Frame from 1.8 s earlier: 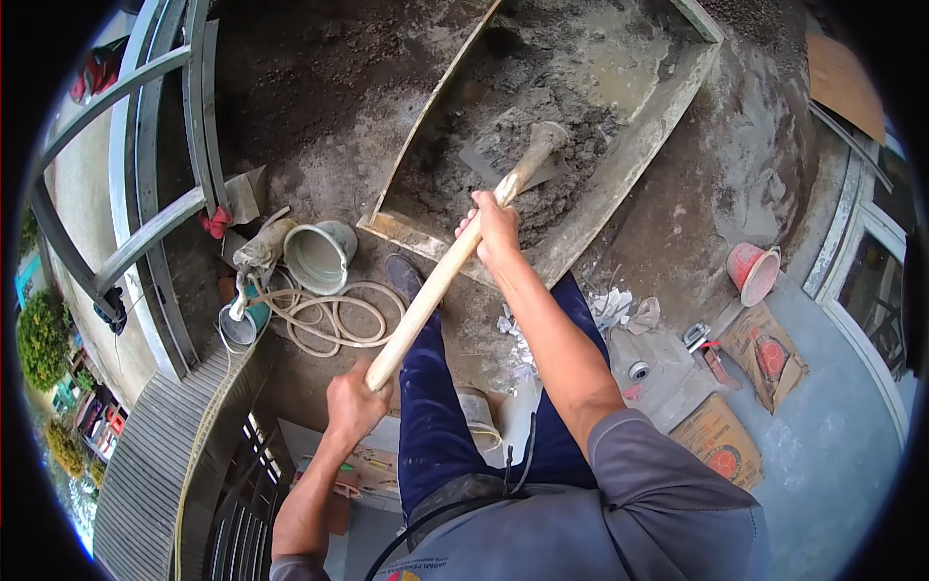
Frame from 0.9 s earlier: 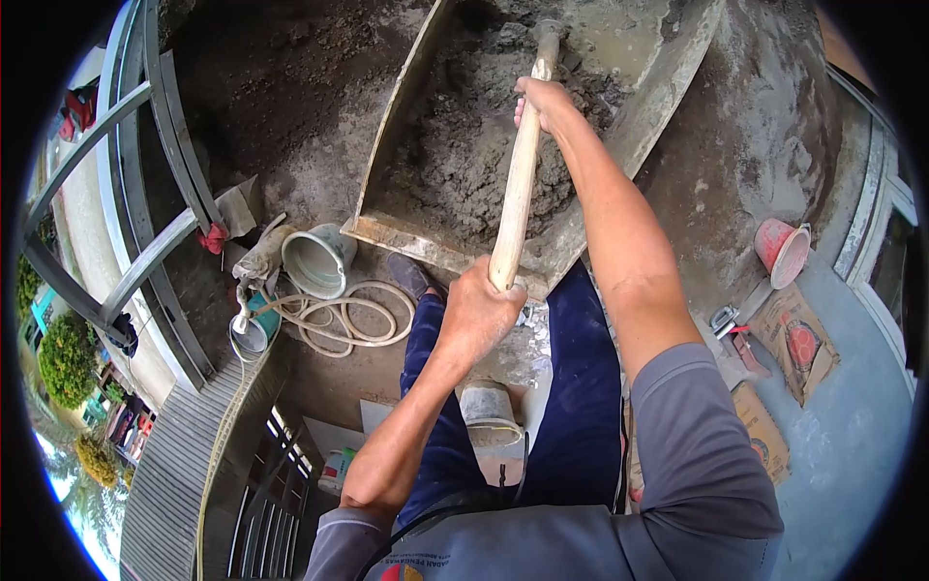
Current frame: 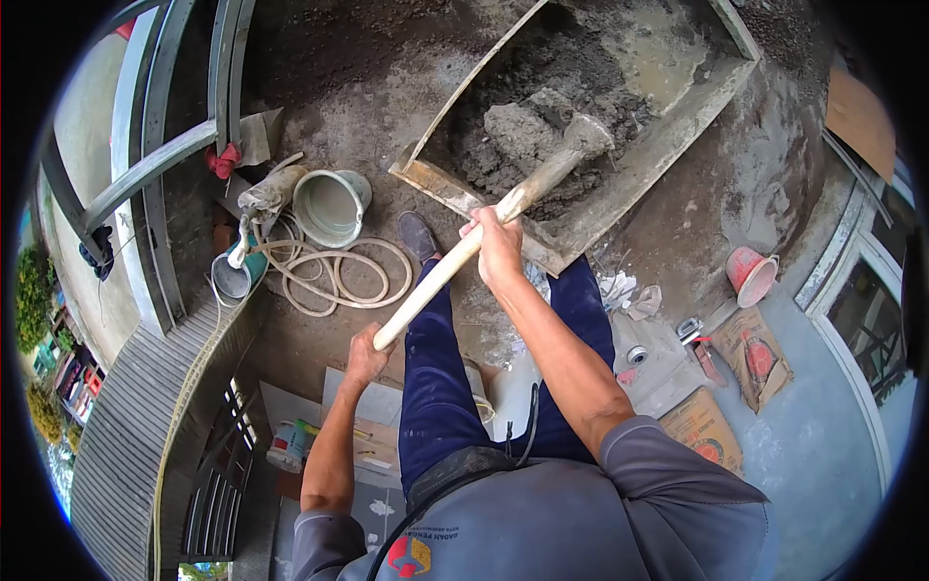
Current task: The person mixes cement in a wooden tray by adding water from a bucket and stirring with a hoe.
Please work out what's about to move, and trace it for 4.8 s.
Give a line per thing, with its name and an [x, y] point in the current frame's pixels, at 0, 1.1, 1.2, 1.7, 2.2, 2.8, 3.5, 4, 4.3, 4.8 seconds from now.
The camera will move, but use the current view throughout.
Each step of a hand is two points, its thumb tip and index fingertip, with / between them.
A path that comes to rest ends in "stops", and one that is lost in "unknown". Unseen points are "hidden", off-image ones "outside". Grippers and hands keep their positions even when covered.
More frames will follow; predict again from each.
hoe with wooden handle: [479, 235] [696, 129] [687, 132] [612, 180] [502, 236] [543, 162] [661, 155] [618, 199] [563, 240] [522, 288]
left hand: [394, 342]/[381, 340] [652, 253]/[637, 236] [657, 246]/[641, 231] [603, 297]/[586, 284] [397, 328]/[385, 322] [503, 285]/[491, 276] [632, 249]/[619, 242] [607, 315]/[589, 302] [447, 365]/[437, 351] [422, 443]/[404, 436]
right hand: [479, 209]/[485, 210] [690, 85]/[681, 87] [677, 90]/[670, 92] [593, 147]/[592, 151] [508, 210]/[512, 212] [536, 119]/[538, 128] [658, 114]/[655, 119] [597, 162]/[598, 168] [573, 200]/[574, 208] [528, 238]/[527, 246]

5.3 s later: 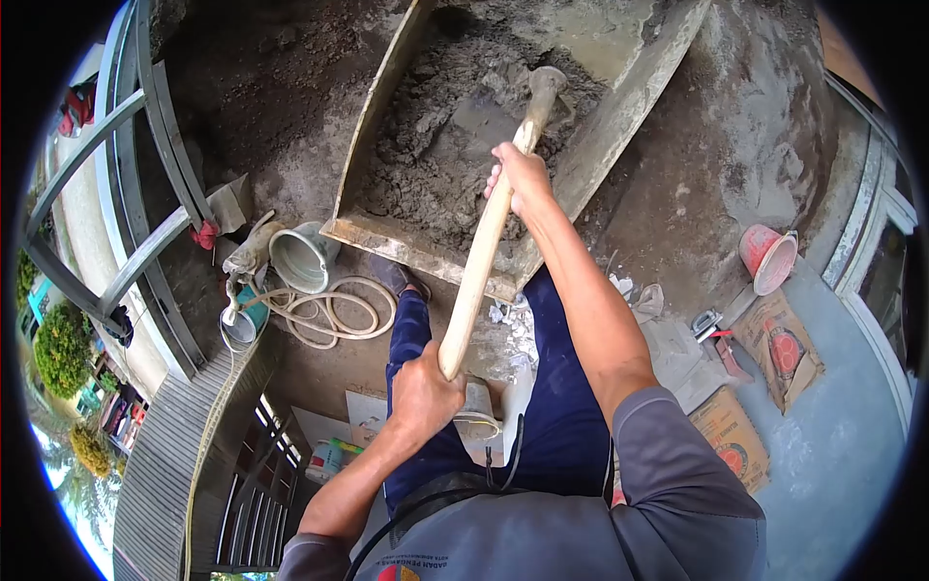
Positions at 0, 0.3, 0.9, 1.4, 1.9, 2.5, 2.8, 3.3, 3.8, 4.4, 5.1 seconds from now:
hoe with wooden handle: [499, 200] [555, 157] [500, 219] [412, 309] [416, 263] [587, 146] [482, 248] [409, 336] [440, 238] [597, 148] [425, 329]
left hand: [458, 368]/[446, 353] [533, 324]/[518, 310] [512, 356]/[490, 349] [354, 395]/[351, 390] [377, 416]/[368, 404] [552, 316]/[534, 298] [472, 399]/[458, 385] [344, 412]/[342, 407] [405, 375]/[393, 369] [576, 302]/[563, 284] [362, 428]/[359, 420]
right hand: [495, 147]/[493, 155] [545, 106]/[543, 113] [484, 174]/[487, 179] [409, 283]/[412, 287] [425, 208]/[425, 215] [572, 96]/[574, 102] [475, 202]/[476, 207] [402, 311]/[406, 318] [444, 186]/[447, 193] [583, 98]/[587, 102] [429, 294]/[430, 301]

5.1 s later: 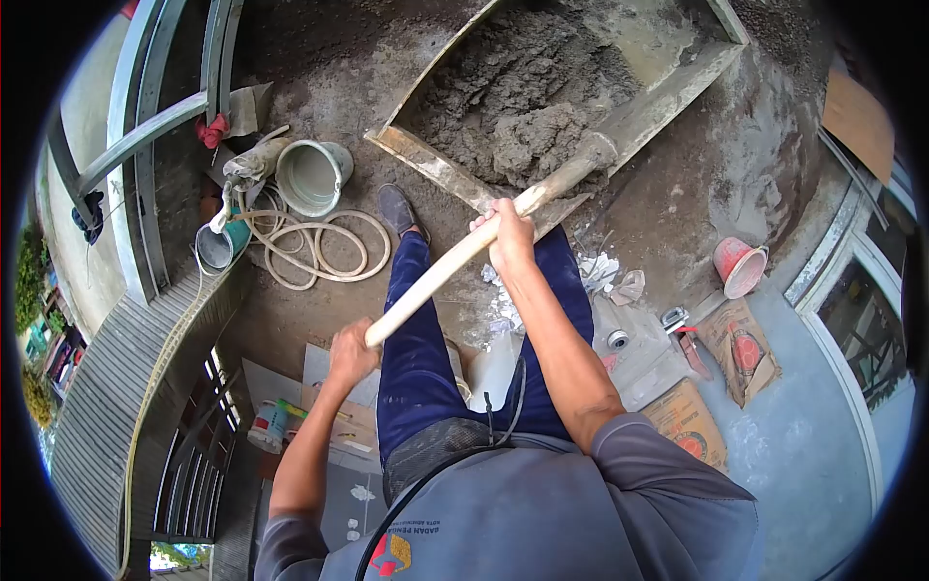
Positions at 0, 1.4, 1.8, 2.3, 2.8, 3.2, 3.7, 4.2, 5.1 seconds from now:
hoe with wooden handle: [485, 234] [488, 142] [496, 208] [446, 235] [543, 117] [533, 63] [503, 170] [453, 222] [570, 27]
left hand: [379, 347]/[376, 337] [485, 259]/[466, 244] [388, 365]/[379, 346] [322, 389]/[314, 376] [475, 250]/[464, 230] [490, 172]/[475, 158] [449, 363]/[433, 341] [341, 353]/[334, 343] [514, 125]/[502, 114]
right hand: [500, 198]/[499, 205] [474, 105]/[476, 110] [504, 157]/[503, 165] [455, 181]/[455, 192] [545, 79]/[544, 84] [535, 30]/[539, 35] [497, 123]/[496, 131] [457, 181]/[459, 186] outside/[566, 4]

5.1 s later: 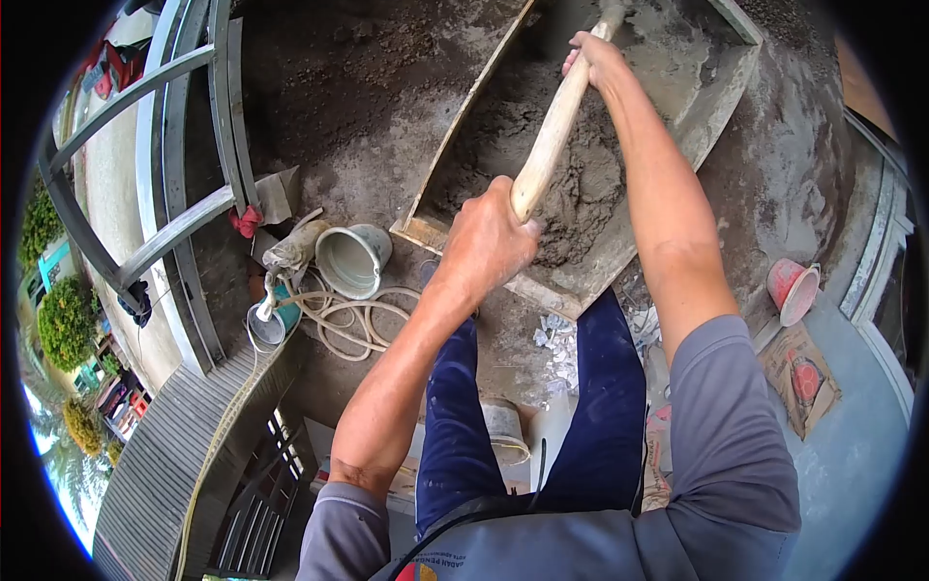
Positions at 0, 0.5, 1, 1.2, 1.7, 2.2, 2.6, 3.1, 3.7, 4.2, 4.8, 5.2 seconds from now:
hoe with wooden handle: [572, 87] [511, 248] [486, 322] [504, 370] [561, 244] [493, 193] [506, 245] [541, 337] [500, 313] [566, 167] [478, 249] [569, 269]
left hand: [523, 237]/[509, 224] [517, 413]/[493, 400] [405, 408]/[401, 400] [395, 480]/[389, 473] [501, 402]/[487, 389] [456, 344]/[447, 330] [524, 397]/[507, 390] [447, 508]/[439, 490] [410, 468]/[407, 453] [505, 339]/[490, 320] [469, 394]/[457, 386] [596, 446]/[569, 431]
right hand: [564, 45]/[566, 50] [488, 197]/[490, 204] [494, 292]/[496, 295] [509, 325]/[510, 328] [564, 183]/[566, 190] [488, 154]/[490, 158] [481, 209]/[483, 215] [544, 266]/[545, 273] [507, 260]/[508, 269] [563, 117]/[562, 123] [469, 209]/[472, 214] [537, 221]/[543, 226]

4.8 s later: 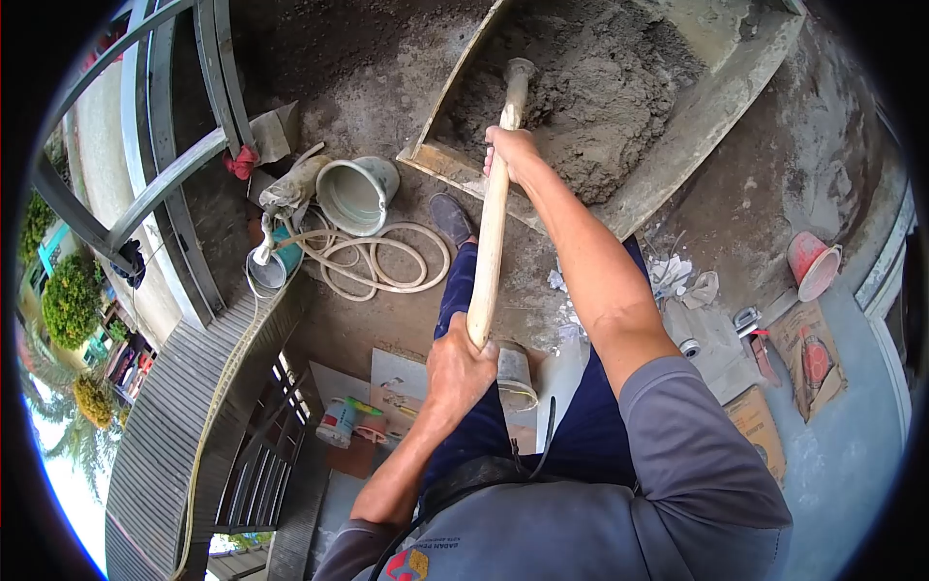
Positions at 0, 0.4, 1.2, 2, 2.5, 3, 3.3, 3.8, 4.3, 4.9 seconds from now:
hoe with wooden handle: [498, 177] [607, 204] [512, 286] [682, 65] [582, 123] [556, 252] [489, 266] [526, 153] [671, 95] [604, 189]
left hand: [485, 343]/[471, 333] [630, 414]/[602, 394] [388, 391]/[388, 381] [618, 240]/[596, 225] [588, 287]/[561, 279] [451, 452]/[440, 429] [400, 356]/[397, 346] [466, 324]/[453, 306] [645, 241]/[632, 222] [591, 379]/[573, 355]
right hand: [487, 135]/[490, 141] [566, 150]/[572, 157] [518, 253]/[518, 260] [668, 20]/[664, 27] [558, 86]/[560, 90] [559, 173]/[558, 178] [483, 239]/[491, 240] [526, 108]/[529, 116] [658, 43]/[657, 49] [579, 134]/[580, 141]

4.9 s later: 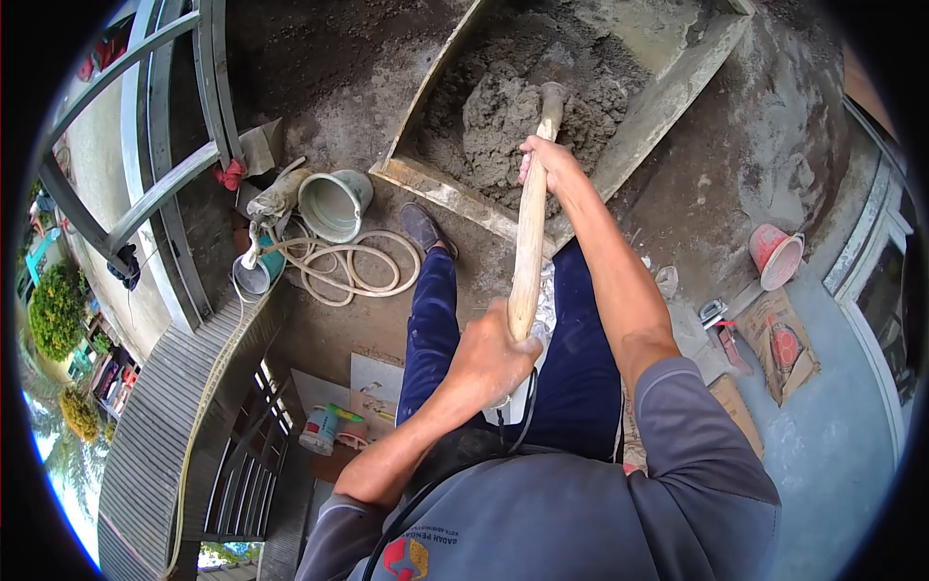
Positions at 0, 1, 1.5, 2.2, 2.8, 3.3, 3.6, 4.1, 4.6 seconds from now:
hoe with wooden handle: [534, 189] [516, 162] [542, 102] [454, 258] [484, 185] [598, 107] [534, 188] [460, 266] [501, 214]
left hand: [521, 338]/[508, 322] [486, 298]/[471, 288] [538, 237]/[521, 225] [376, 361]/[370, 357] [440, 315]/[427, 305] [587, 240]/[572, 231] [540, 315]/[525, 306] [381, 351]/[377, 342] [460, 343]/[450, 335]
right hand: [520, 145]/[522, 151] [513, 119]/[515, 125] [529, 65]/[532, 68] [454, 227]/[460, 232] [488, 145]/[490, 152] [580, 69]/[582, 73] [516, 152]/[518, 156] [456, 242]/[460, 243] [504, 174]/[506, 180]

